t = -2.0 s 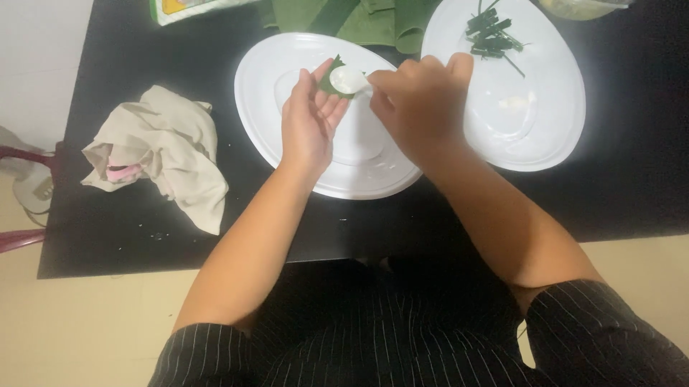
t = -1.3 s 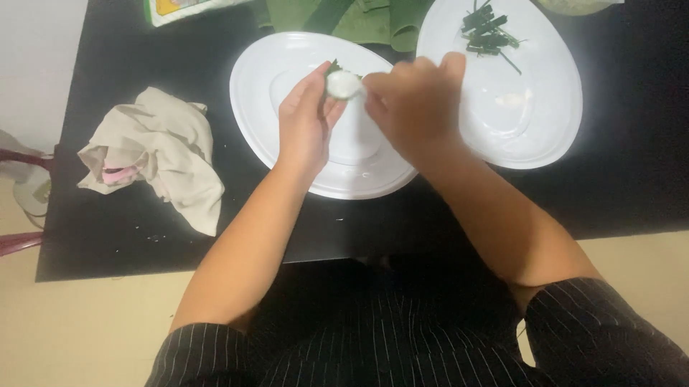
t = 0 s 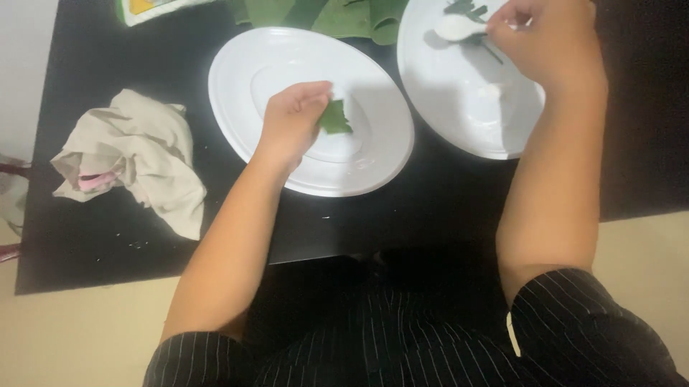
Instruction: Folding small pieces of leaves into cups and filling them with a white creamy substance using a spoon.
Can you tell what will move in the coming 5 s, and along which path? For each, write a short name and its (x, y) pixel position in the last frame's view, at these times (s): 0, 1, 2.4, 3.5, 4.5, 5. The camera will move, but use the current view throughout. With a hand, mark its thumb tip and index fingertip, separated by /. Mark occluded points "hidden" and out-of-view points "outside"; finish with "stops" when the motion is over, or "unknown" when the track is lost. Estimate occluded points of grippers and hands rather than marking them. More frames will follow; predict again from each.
small square of banana leaf: (335, 117) (316, 121) stops
white plastic spoon: (476, 28) (503, 102) (327, 94) hidden (472, 110) (472, 110)
left hand: (324, 97)/(331, 87) (289, 76)/(292, 66) (314, 90)/(321, 58) (265, 75)/(305, 60) (268, 96)/(342, 67) (305, 87)/(348, 75)
right hand: (499, 26)/(494, 30) (522, 108)/(517, 113) (356, 88)/(360, 97) (414, 29)/(429, 24) (350, 130)/(279, 70) (324, 107)/(338, 42)

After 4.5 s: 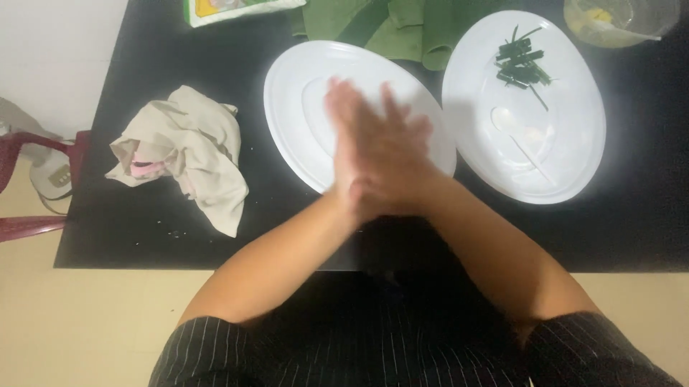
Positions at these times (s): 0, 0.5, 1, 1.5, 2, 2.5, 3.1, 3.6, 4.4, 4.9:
left hand: (321, 108)/(396, 89) (358, 104)/(400, 97) (315, 103)/(383, 78) (314, 104)/(395, 92) (323, 112)/(409, 104) (369, 132)/(391, 122) (386, 123)/(415, 106) (336, 110)/(386, 102) (287, 97)/(369, 78) (293, 95)/(380, 74)
right hand: (400, 150)/(340, 86) (374, 125)/(396, 65) (359, 122)/(371, 68) (377, 109)/(384, 59) (377, 107)/(378, 55) (374, 115)/(365, 71) (372, 128)/(355, 80) (353, 167)/(332, 102) (369, 130)/(352, 117) (359, 133)/(341, 122)

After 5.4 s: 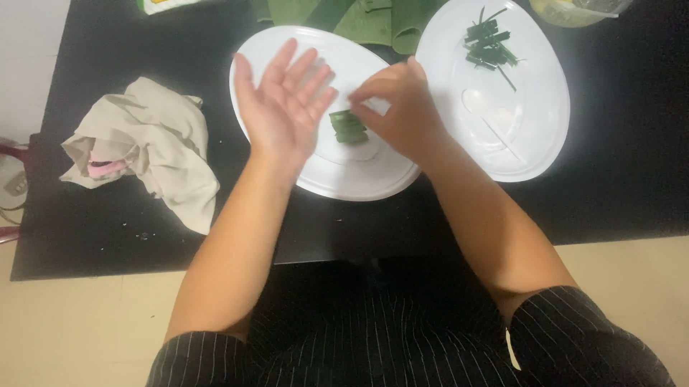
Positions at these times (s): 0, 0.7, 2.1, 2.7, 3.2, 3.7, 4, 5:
small square of banana leaf: (349, 127) (347, 127) (334, 97) (312, 85) (319, 75) (332, 83) (332, 86) (334, 89)
white plastic spoon: (490, 123) (490, 123) (483, 89) (346, 95) (345, 93) (349, 96) (350, 98) (360, 91)
small lump of white dough: (351, 105) (348, 128) (334, 99) hidden hidden hidden hidden hidden
left hand: (239, 61)/(298, 43) (350, 141)/(333, 113) (321, 93)/(342, 82) (303, 86)/(320, 75) (310, 75)/(329, 65) (323, 78)/(340, 58) (322, 79)/(341, 62) (334, 91)/(348, 77)
right hand: (350, 103)/(351, 105) (361, 107)/(355, 104) (482, 95)/(489, 97) (367, 108)/(351, 94) (366, 107)/(347, 93) (371, 112)/(348, 98) (373, 115)/(348, 101) (407, 87)/(364, 96)

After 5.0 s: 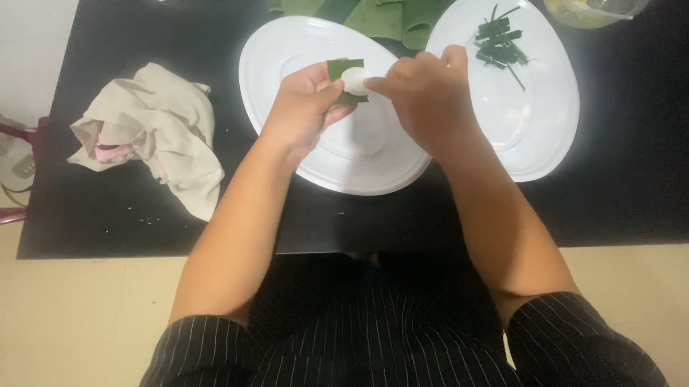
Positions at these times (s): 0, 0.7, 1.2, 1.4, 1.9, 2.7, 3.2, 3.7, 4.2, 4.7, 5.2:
small square of banana leaf: (344, 77) (345, 68) (342, 67) (342, 67) (342, 66) (343, 59) (322, 71) (336, 65) (330, 70) (334, 70) (346, 84)
white plastic spoon: (369, 82) (386, 68) (387, 67) (390, 64) (395, 50) (352, 87) (365, 76) (354, 88) (368, 71) (358, 92) (374, 77)
small lump of white dough: hidden hidden hidden hidden (345, 66) (341, 67) (326, 73) (339, 73) (332, 74) (337, 76) (345, 82)
left hand: (344, 81)/(358, 68) (349, 80)/(349, 47) (346, 77)/(347, 47) (344, 77)/(346, 48) (331, 69)/(343, 51) (317, 55)/(335, 43) (307, 68)/(320, 63) (316, 68)/(338, 58) (311, 66)/(331, 60) (317, 69)/(338, 60) (329, 72)/(352, 68)
right hand: (417, 80)/(373, 89) (430, 70)/(378, 75) (432, 75)/(379, 75) (434, 72)/(384, 72) (423, 54)/(397, 46) (398, 94)/(357, 86) (396, 80)/(363, 82) (396, 94)/(357, 90) (398, 76)/(365, 78) (407, 94)/(364, 93) (406, 76)/(368, 82)

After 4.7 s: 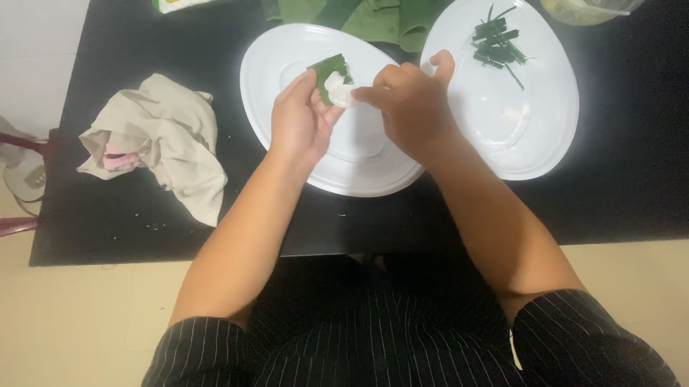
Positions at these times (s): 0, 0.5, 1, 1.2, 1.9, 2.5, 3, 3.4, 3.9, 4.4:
small square of banana leaf: (331, 75) (343, 88) (350, 91) (349, 88) (347, 91) (343, 88) (346, 86) (347, 86) (356, 85) (354, 85)
white plastic spoon: (354, 96) (370, 80) (377, 67) (412, 36) (588, 33) (511, 100) stops
white plastic spoon with yellow-stained tip: (603, 9) (603, 9) (603, 9) (603, 9) (603, 9) (603, 9) outside outside (430, 23) (400, 67)
small lump of white dough: (334, 81) (342, 87) (351, 92) (347, 91) (347, 91) (343, 88) (346, 86) (346, 88) (357, 86) (356, 87)
left hand: (314, 75)/(335, 65) (326, 77)/(349, 72) (333, 79)/(354, 79) (330, 79)/(344, 75) (333, 78)/(349, 78) (329, 74)/(343, 71) (328, 70)/(349, 70) (329, 74)/(346, 73) (339, 83)/(355, 74) (339, 83)/(356, 76)
right hand: (404, 96)/(361, 97) (402, 79)/(365, 85) (402, 68)/(376, 64) (426, 47)/(421, 31) (607, 47)/(598, 44) (605, 20)/(642, 15) (614, 2)/outside outside outside/(497, 7) (462, 44)/(445, 63)

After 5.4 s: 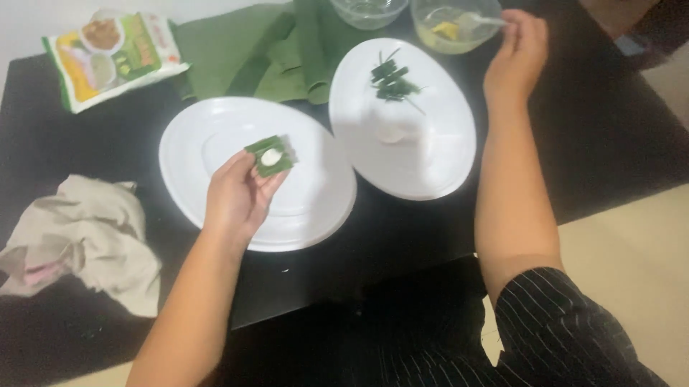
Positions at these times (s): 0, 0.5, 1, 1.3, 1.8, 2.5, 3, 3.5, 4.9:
white plastic spoon with yellow-stained tip: (482, 22) (462, 32) (465, 33) (452, 15) (309, 123) (375, 86) (374, 90) (354, 102) (292, 145)
right hand: (514, 25)/(502, 17) (492, 30)/(481, 25) (509, 31)/(491, 29) (507, 19)/(491, 14) (372, 91)/(352, 95) (417, 60)/(402, 65) (417, 62)/(399, 71) (399, 72)/(387, 77) (347, 113)/(330, 129)

